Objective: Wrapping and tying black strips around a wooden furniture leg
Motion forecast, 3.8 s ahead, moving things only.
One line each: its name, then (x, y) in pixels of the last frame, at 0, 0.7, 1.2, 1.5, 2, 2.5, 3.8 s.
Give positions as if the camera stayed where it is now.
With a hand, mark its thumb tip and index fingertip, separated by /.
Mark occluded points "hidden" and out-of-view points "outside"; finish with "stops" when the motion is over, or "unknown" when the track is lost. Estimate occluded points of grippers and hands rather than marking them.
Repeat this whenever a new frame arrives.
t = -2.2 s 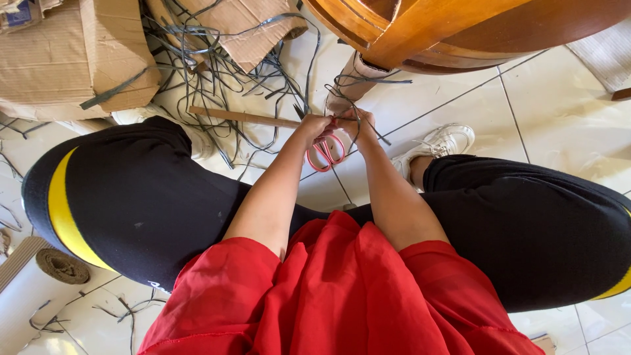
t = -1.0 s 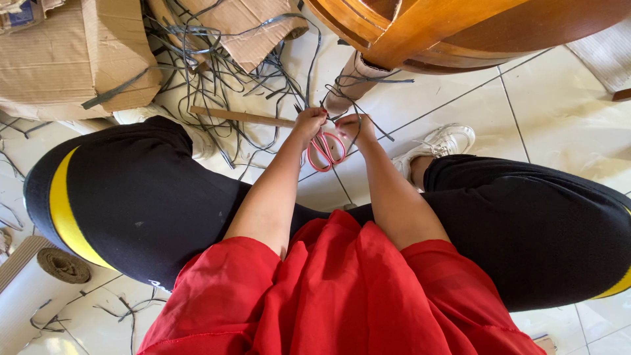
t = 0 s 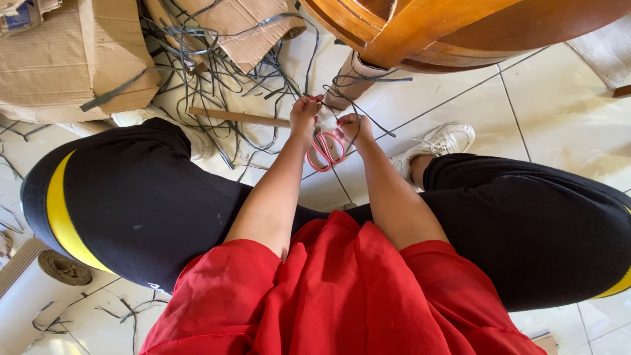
left hand: (312, 98)/(314, 101) (332, 114)/(331, 113) (323, 107)/(325, 107) (325, 113)/(326, 111) (326, 115)/(329, 116) (333, 114)/(334, 118) (327, 110)/(326, 105)
right hand: (339, 127)/(336, 125) (363, 110)/(360, 110) (369, 96)/(366, 99) (361, 99)/(365, 103) (337, 120)/(339, 116) (347, 114)/(345, 115) (343, 120)/(334, 118)

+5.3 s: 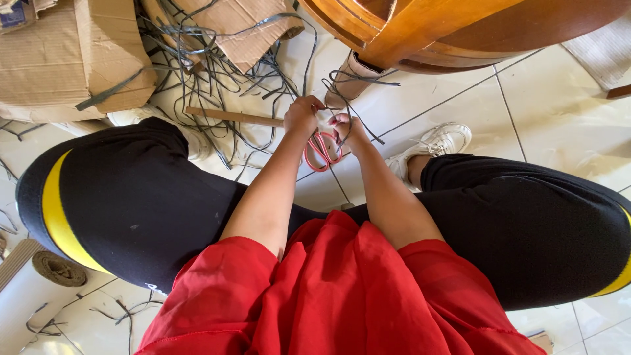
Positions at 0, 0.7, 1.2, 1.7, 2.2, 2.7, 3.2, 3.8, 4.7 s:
left hand: (314, 109)/(323, 111) (311, 109)/(322, 110) (312, 111)/(321, 112) (319, 117)/(325, 114) (320, 119)/(325, 116) stops
right hand: (336, 124)/(330, 122) (336, 119)/(335, 111) (339, 119)/(336, 114) (338, 120)/(334, 117) (339, 122)/(334, 120) (337, 123)/(333, 122) stops

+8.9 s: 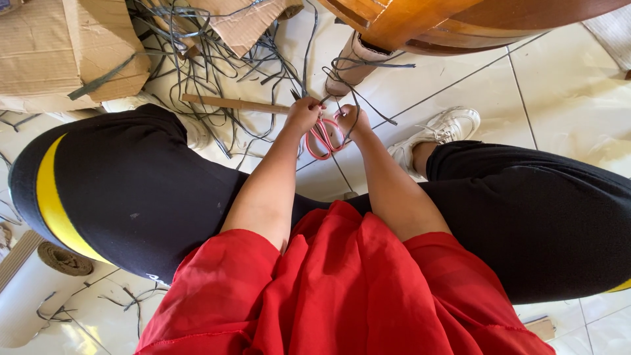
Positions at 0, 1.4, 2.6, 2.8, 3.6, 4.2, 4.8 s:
right hand: (339, 117)/(335, 116) (356, 94)/(349, 100) (343, 100)/(340, 106) (345, 100)/(341, 106) (339, 104)/(337, 111) (344, 105)/(337, 109) (366, 95)/(361, 96)

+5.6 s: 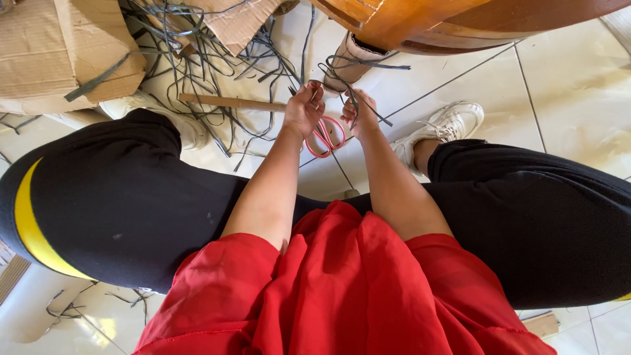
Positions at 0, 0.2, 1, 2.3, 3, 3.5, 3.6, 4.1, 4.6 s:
left hand: (310, 86)/(312, 85) (309, 88)/(310, 87) (337, 99)/(334, 94) (337, 98)/(335, 93) (339, 101)/(336, 96) (338, 104)/(336, 101) (337, 103)/(336, 101) (336, 103)/(334, 99) (334, 103)/(339, 97)
right hand: (353, 87)/(350, 94) (345, 93)/(345, 96) (338, 102)/(340, 100) (331, 110)/(335, 107) (339, 102)/(343, 96) (339, 98)/(343, 100) stops

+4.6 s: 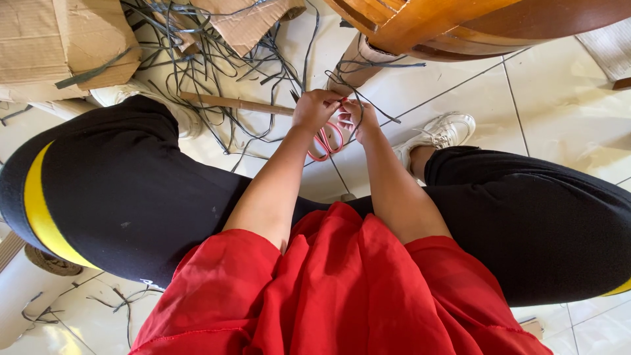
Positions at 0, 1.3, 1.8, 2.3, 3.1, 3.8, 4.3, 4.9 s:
right hand: (343, 99)/(343, 103) (343, 100)/(342, 104) (342, 102)/(337, 112) (340, 105)/(336, 111) (341, 103)/(339, 105) (341, 114)/(342, 109) stops

